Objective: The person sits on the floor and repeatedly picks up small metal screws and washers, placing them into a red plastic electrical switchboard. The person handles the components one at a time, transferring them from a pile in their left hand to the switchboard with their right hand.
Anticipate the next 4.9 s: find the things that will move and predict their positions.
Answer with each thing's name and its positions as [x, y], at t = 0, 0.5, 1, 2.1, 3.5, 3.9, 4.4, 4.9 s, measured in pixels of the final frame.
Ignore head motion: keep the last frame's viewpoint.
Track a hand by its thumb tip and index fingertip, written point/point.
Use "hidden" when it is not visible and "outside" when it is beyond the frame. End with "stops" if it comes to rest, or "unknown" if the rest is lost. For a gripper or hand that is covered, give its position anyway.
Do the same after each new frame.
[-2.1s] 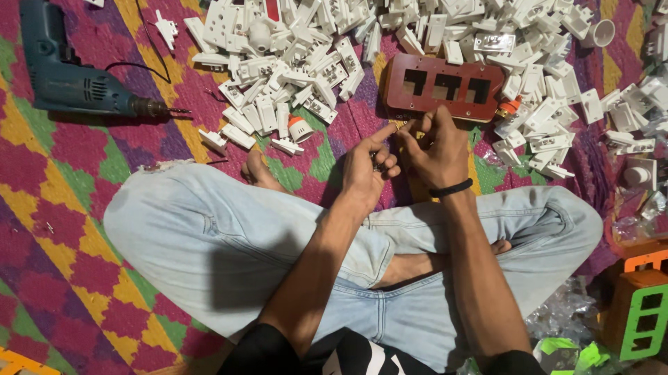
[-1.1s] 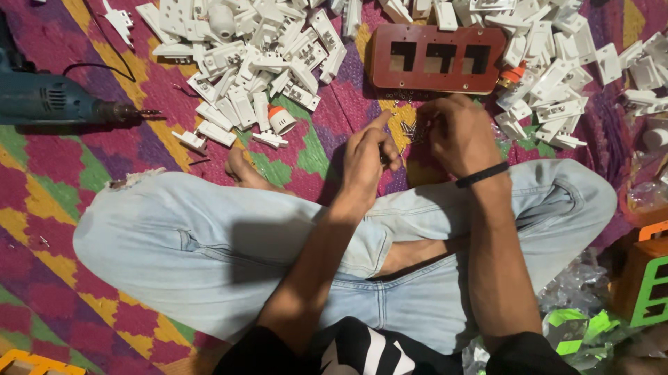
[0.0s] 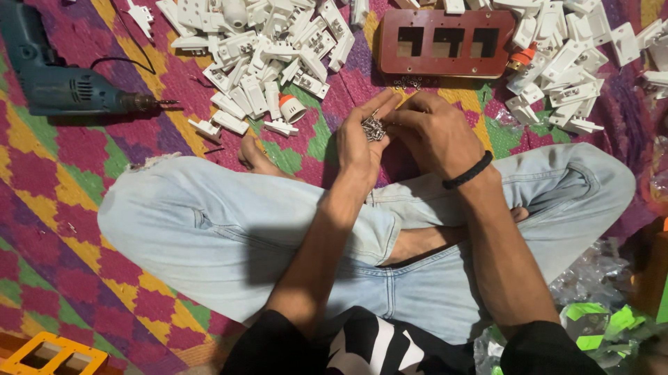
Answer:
handful of small metal screws and washers: [373, 128] hidden hidden [398, 117] [389, 123] stops
left hand: [365, 108]/[390, 90] [403, 104]/[410, 100] [402, 79]/[405, 84] [383, 80]/[416, 87] [361, 91]/[399, 90] [374, 90]/[411, 93] [373, 91]/[407, 93] [372, 89]/[414, 93]
right hand: [394, 131]/[387, 120] [423, 110]/[423, 97] [413, 87]/[411, 71] [427, 95]/[430, 86] [434, 105]/[444, 94] [398, 128]/[398, 116] [403, 120]/[405, 109] [415, 92]/[444, 80]

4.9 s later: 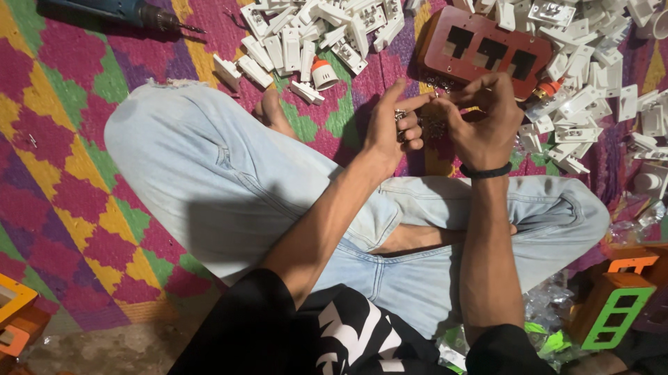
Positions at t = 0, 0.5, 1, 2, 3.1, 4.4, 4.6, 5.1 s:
left hand: [399, 81]/[433, 97] [393, 81]/[429, 95] [393, 82]/[424, 93] [388, 82]/[422, 89] [393, 85]/[427, 91] [412, 104]/[436, 97] [412, 103]/[432, 96] [404, 107]/[424, 95]
right hand: [442, 94]/[473, 90] [434, 99]/[467, 96] [438, 95]/[467, 95] [439, 123]/[453, 115] [417, 122]/[429, 114] [452, 98]/[484, 91] [434, 110]/[465, 102] [436, 105]/[464, 96]

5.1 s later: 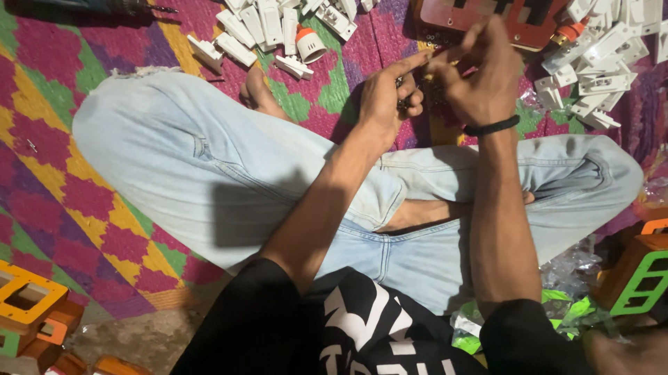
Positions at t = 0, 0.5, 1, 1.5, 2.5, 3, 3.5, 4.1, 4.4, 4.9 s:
left hand: [405, 69]/[427, 53] [398, 59]/[422, 50] [395, 57]/[430, 55] [394, 53]/[427, 52] [387, 54]/[417, 52] [388, 52]/[418, 50] [395, 55]/[423, 56] [396, 53]/[426, 56] [392, 49]/[425, 51] [387, 50]/[420, 51]
right hand: [440, 63]/[471, 49] [454, 63]/[476, 44] [420, 80]/[418, 66] [433, 78]/[440, 70] [429, 74]/[435, 69] [450, 85]/[452, 78] [424, 89]/[423, 76] [456, 65]/[457, 59] [427, 72]/[445, 52] [461, 50]/[487, 32]

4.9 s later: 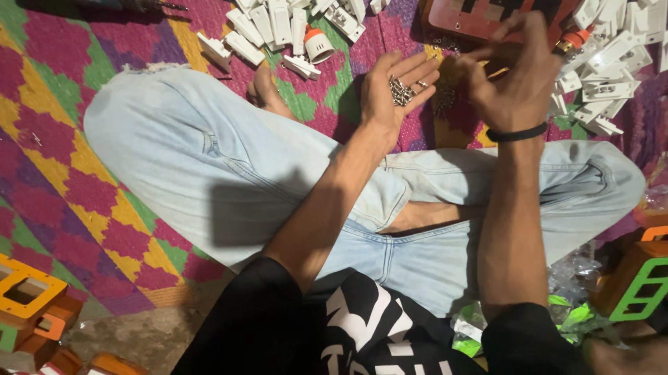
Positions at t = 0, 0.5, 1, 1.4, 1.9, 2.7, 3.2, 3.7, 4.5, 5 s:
left hand: [393, 53]/[425, 55] [391, 55]/[423, 56] [393, 57]/[412, 56] [394, 55]/[423, 57] [398, 59]/[413, 57] [401, 52]/[431, 51] [399, 58]/[421, 54] [402, 56]/[425, 54] [392, 59]/[414, 55] [392, 57]/[415, 55]
right hand: [467, 54]/[493, 38] [456, 62]/[480, 48] [435, 77]/[460, 49] [466, 60]/[487, 43] [425, 88]/[426, 74] [429, 86]/[439, 76] [423, 86]/[434, 74] [443, 66]/[452, 66] [422, 78]/[455, 51] [436, 61]/[473, 41]

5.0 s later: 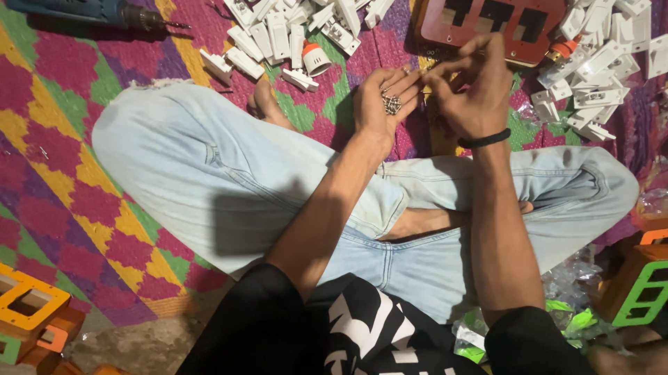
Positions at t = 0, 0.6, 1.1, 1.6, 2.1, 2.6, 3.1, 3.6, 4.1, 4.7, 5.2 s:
handful of small metal screws and washers: [391, 104] [393, 105] [391, 103] [393, 102] [393, 101] [405, 104] [401, 104] [395, 102] [396, 101] [391, 101] [387, 100]
left hand: [388, 68]/[411, 66] [389, 71]/[411, 67] [384, 70]/[410, 67] [385, 67]/[413, 65] [387, 67]/[420, 67] [412, 87]/[420, 74] [403, 77]/[415, 71] [393, 69]/[415, 67] [392, 69]/[416, 66] [378, 67]/[410, 67] [382, 63]/[417, 67]
right hand: [430, 72]/[466, 53] [422, 87]/[451, 63] [451, 70]/[477, 59] [433, 94]/[455, 78] [414, 102]/[416, 91] [423, 97]/[423, 85] [418, 89]/[440, 75] [439, 62]/[476, 63] [437, 64]/[470, 58] [436, 71]/[470, 64] [409, 114]/[409, 94]

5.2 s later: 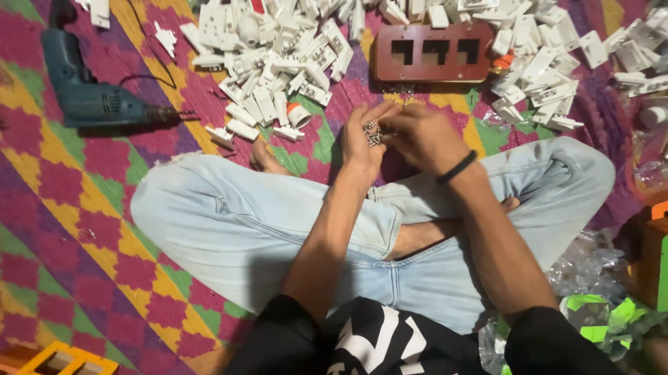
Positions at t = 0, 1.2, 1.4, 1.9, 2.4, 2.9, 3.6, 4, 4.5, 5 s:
left hand: [360, 105]/[392, 100] [370, 109]/[393, 100] [370, 112]/[394, 105] [370, 114]/[392, 107] [369, 116]/[388, 110] [366, 114]/[385, 107] [366, 112]/[387, 107] [345, 109]/[386, 107] [339, 108]/[386, 106] [344, 106]/[389, 107]
right hand: [389, 141]/[385, 125] [401, 122]/[399, 112] [408, 106]/[423, 95] [407, 101]/[433, 77] [406, 112]/[426, 86] [417, 139]/[418, 120] [400, 116]/[408, 109] [402, 111]/[406, 105] [394, 116]/[403, 109] [411, 117]/[406, 107]

